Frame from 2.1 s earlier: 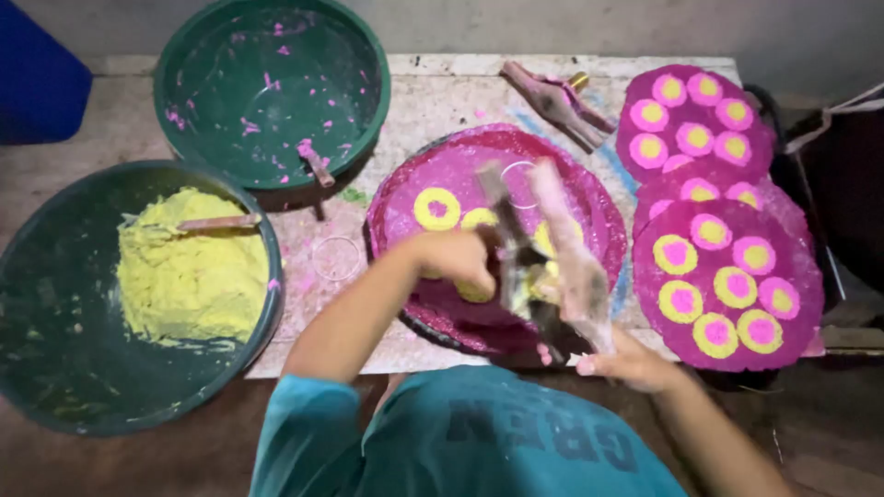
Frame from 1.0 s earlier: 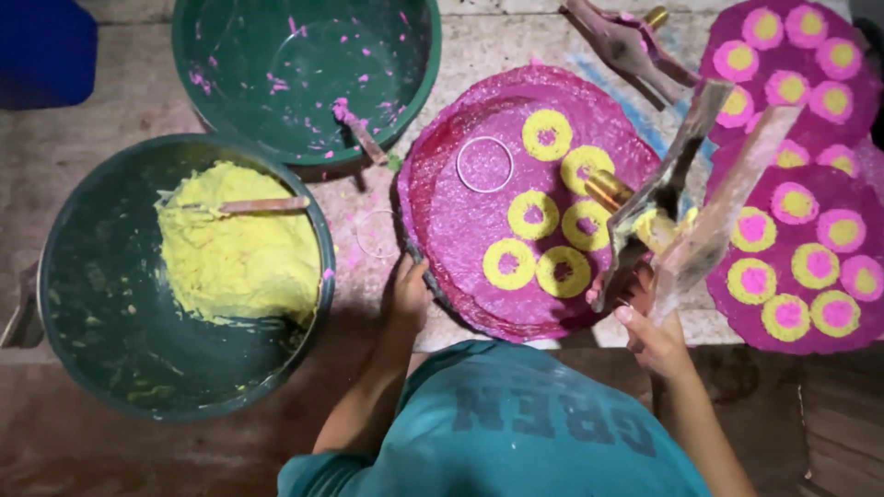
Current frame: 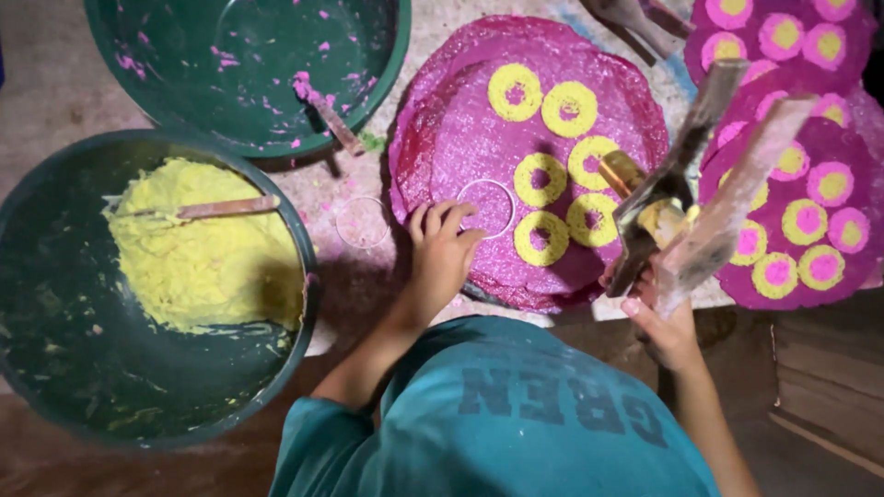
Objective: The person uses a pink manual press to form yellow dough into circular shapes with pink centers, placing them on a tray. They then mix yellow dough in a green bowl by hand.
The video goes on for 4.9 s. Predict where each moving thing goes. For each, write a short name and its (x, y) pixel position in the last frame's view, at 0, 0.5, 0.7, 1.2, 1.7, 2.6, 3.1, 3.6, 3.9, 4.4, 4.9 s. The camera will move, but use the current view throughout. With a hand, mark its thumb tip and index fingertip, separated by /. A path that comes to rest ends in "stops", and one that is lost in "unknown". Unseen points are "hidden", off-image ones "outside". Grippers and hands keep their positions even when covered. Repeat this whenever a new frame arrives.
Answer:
wooden press with yellow dough: (680, 210) (536, 250) (536, 207) (512, 199) (487, 188) (690, 176) (724, 189) (665, 170) (531, 158) (494, 142) (485, 132)
thin white ring: (486, 208) (485, 217) (485, 220) (483, 227) (483, 227) (486, 218) (482, 187) (480, 157) (481, 160) (482, 164) (483, 169)
left hand: (479, 244)/(484, 235) (416, 154)/(487, 113) (420, 122)/(443, 128) (403, 134)/(419, 138) (383, 107)/(404, 121) (506, 251)/(456, 185) (501, 221)/(447, 161) (497, 152)/(455, 97) (445, 70)/(463, 67) (400, 73)/(416, 93) (397, 58)/(409, 80)
right hand: (628, 308)/(630, 261) (624, 249)/(571, 273) (611, 212)/(589, 259) (567, 215)/(592, 261) (546, 212)/(557, 240) (736, 243)/(653, 224) (752, 263)/(669, 243) (699, 226)/(635, 222) (582, 165)/(572, 212) (539, 147)/(558, 182) (526, 145)/(532, 152)

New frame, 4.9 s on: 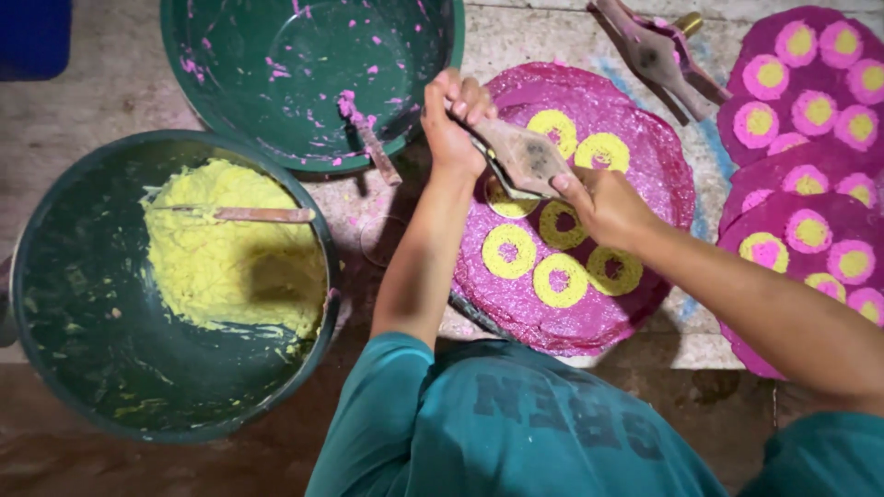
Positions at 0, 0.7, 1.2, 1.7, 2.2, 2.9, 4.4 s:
wooden press with yellow dough: (522, 159) (680, 71) (533, 5) (506, 6) stops
wooden press with pink dough: (659, 59) (659, 59) (659, 59) (659, 59) outside (541, 185) (540, 140)
thin white ring: (511, 193) (509, 180) (432, 224) (404, 273) (394, 272) (381, 271) (381, 271)
left hand: (444, 78)/(452, 100) (530, 208)/(495, 137) (455, 245)/(410, 195) (425, 264)/(385, 228) (458, 221)/(443, 185) (443, 106)/(455, 132) (484, 83)/(494, 81)
right hand: (558, 176)/(561, 183) (719, 126)/(683, 165) (568, 20)/(590, 0) (576, 5)/outside (690, 36)/(704, 31) (580, 201)/(584, 226) (585, 166)/(569, 177)

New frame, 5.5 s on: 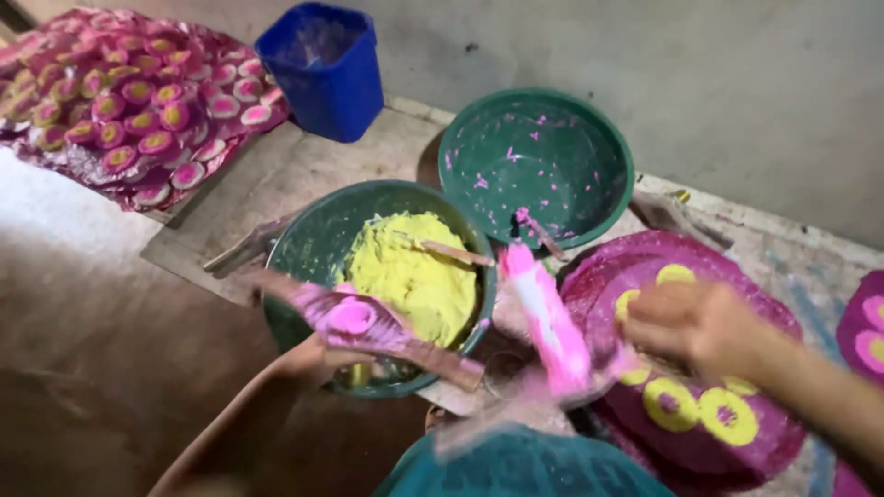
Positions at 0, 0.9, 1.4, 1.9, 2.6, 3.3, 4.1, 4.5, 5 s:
wooden press with pink dough: (414, 338) (342, 178) (463, 215) (472, 197) (548, 214) (552, 242) (510, 259) (506, 256) (522, 262)
spatula smeared with pink dough: (540, 235) (553, 215) (615, 269) (547, 265) (594, 257) (664, 290) (650, 278) (651, 322) (664, 303)
left hand: (422, 383)/(438, 374) (361, 201)/(360, 189) (471, 216)/(472, 179) (500, 211)/(494, 194) (562, 220)/(557, 175) (565, 247)/(570, 191) (495, 298)/(502, 268) (493, 292)/(500, 249) (508, 290)/(531, 250)
right hand: (626, 354)/(614, 333) (576, 213)/(563, 212) (532, 253)/(518, 226) (568, 287)/(552, 276) (621, 297)/(618, 264) (715, 310)/(701, 280) (711, 317)/(695, 277) (717, 340)/(695, 307) (738, 344)/(702, 297)

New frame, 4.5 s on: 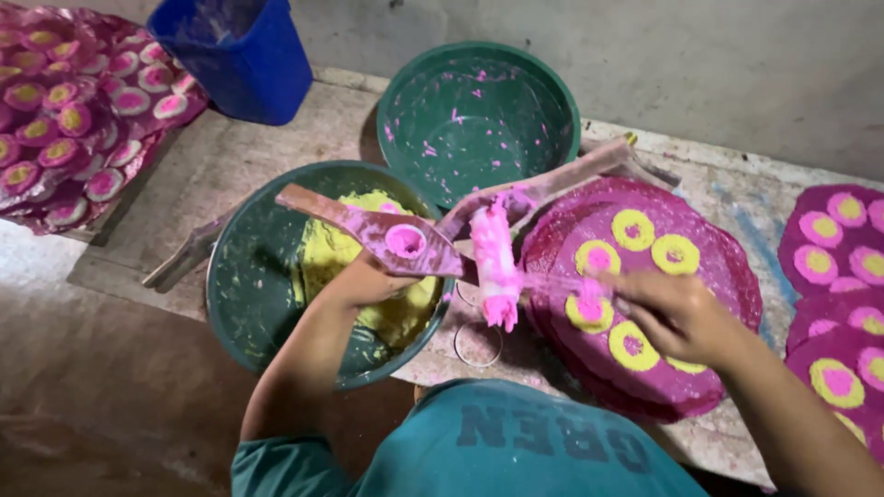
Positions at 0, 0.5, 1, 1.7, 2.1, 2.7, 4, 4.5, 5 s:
wooden press with pink dough: (435, 242) (439, 248) (442, 247) (475, 233) (416, 223) (450, 261) (459, 286) (454, 297) (453, 276)
spatula smeared with pink dough: (580, 287) (591, 267) (604, 248) (625, 289) (624, 202) (505, 244) (600, 234) (604, 283) (559, 258)
left hand: (424, 280)/(426, 236) (426, 278)/(444, 235) (441, 267)/(448, 228) (483, 236)/(488, 207) (439, 270)/(447, 251) (480, 306)/(484, 287) (429, 311)/(455, 317) (410, 332)/(447, 341) (473, 319)/(479, 299)
right hand: (622, 299)/(598, 271) (643, 300)/(605, 260) (654, 276)/(636, 251) (591, 290)/(544, 238) (645, 261)/(624, 249) (533, 269)/(521, 240) (622, 248)/(605, 223) (646, 275)/(617, 257) (578, 290)/(578, 254)

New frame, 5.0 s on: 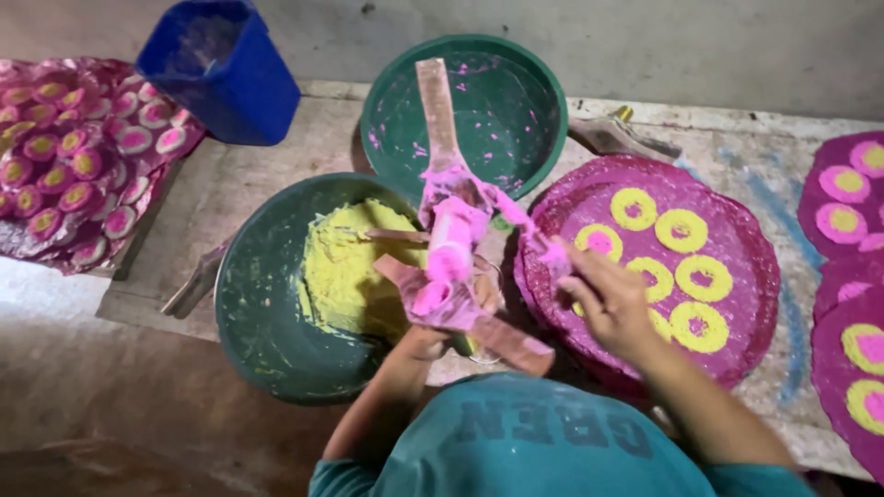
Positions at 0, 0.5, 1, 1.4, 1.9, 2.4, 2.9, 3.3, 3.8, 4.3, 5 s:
wooden press with pink dough: (446, 276) (468, 283) (461, 280) (458, 275) (451, 266) (393, 238) (415, 222) (424, 235) (364, 227) (458, 246) (358, 239)
spatula smeared with pink dough: (543, 246) (528, 258) (543, 281) (567, 257) (560, 252) (536, 288) (501, 260) (512, 259) (501, 249) (468, 243) (464, 265)
left hand: (471, 316)/(476, 295) (469, 334)/(476, 295) (458, 329)/(458, 288) (461, 319)/(457, 287) (457, 315)/(460, 297) (420, 255)/(405, 230) (434, 225)/(390, 184) (426, 234)/(400, 186) (392, 229)/(377, 202) (449, 248)/(440, 201) (391, 244)/(371, 219)
right hand: (567, 276)/(561, 239) (543, 287)/(538, 255) (574, 299)/(560, 271) (597, 284)/(589, 252) (584, 277)/(581, 249) (566, 304)/(547, 287) (520, 290)/(505, 268) (536, 270)/(520, 250) (547, 275)/(503, 230) (486, 283)/(478, 260) (492, 294)/(465, 265)

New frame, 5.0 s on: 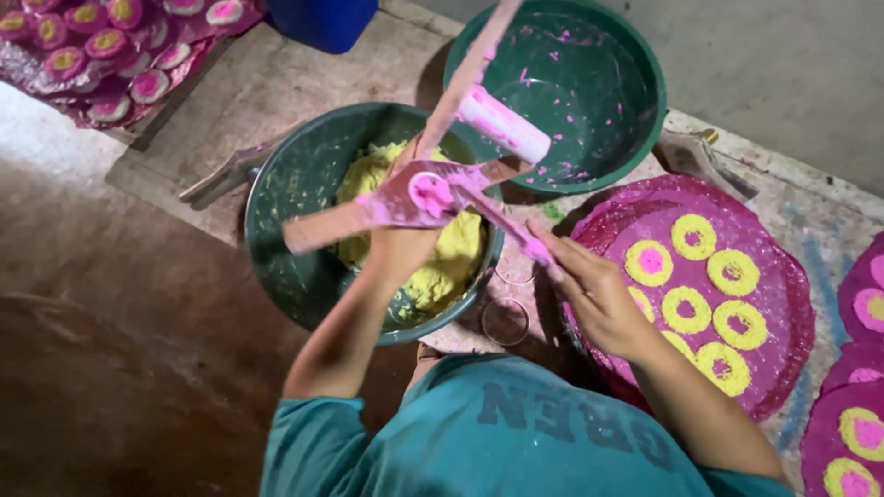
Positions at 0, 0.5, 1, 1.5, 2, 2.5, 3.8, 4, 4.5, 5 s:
wooden press with pink dough: (428, 179) (458, 184) (479, 187) (439, 167) (444, 176) (429, 191) (638, 358) (705, 405) (826, 390) (879, 390)
round tray lined with magenta sheets: (688, 300) (688, 300) (688, 300) (688, 300) (688, 300) (688, 300) (688, 300) (688, 300) (688, 300) (675, 313)
spatula smeared with pink dough: (525, 242) (507, 231) (467, 169) (537, 231) (538, 214) (521, 240) (552, 171) stops
left hand: (460, 196)/(449, 163) (463, 196)/(448, 158) (499, 198)/(489, 158) (467, 188)/(448, 154) (466, 197)/(450, 154) (441, 221)/(438, 168) (628, 385)/(650, 355) (690, 438)/(725, 406) (661, 367)/(643, 305) (569, 291)/(569, 255)
right hand: (546, 280)/(529, 242) (537, 268)/(525, 238) (535, 253)/(512, 207) (578, 275)/(563, 237) (571, 263)/(556, 232) (524, 252)/(507, 219) (739, 437)/(784, 399) (725, 463)/(784, 430) outside/(778, 451) outside/(817, 437)

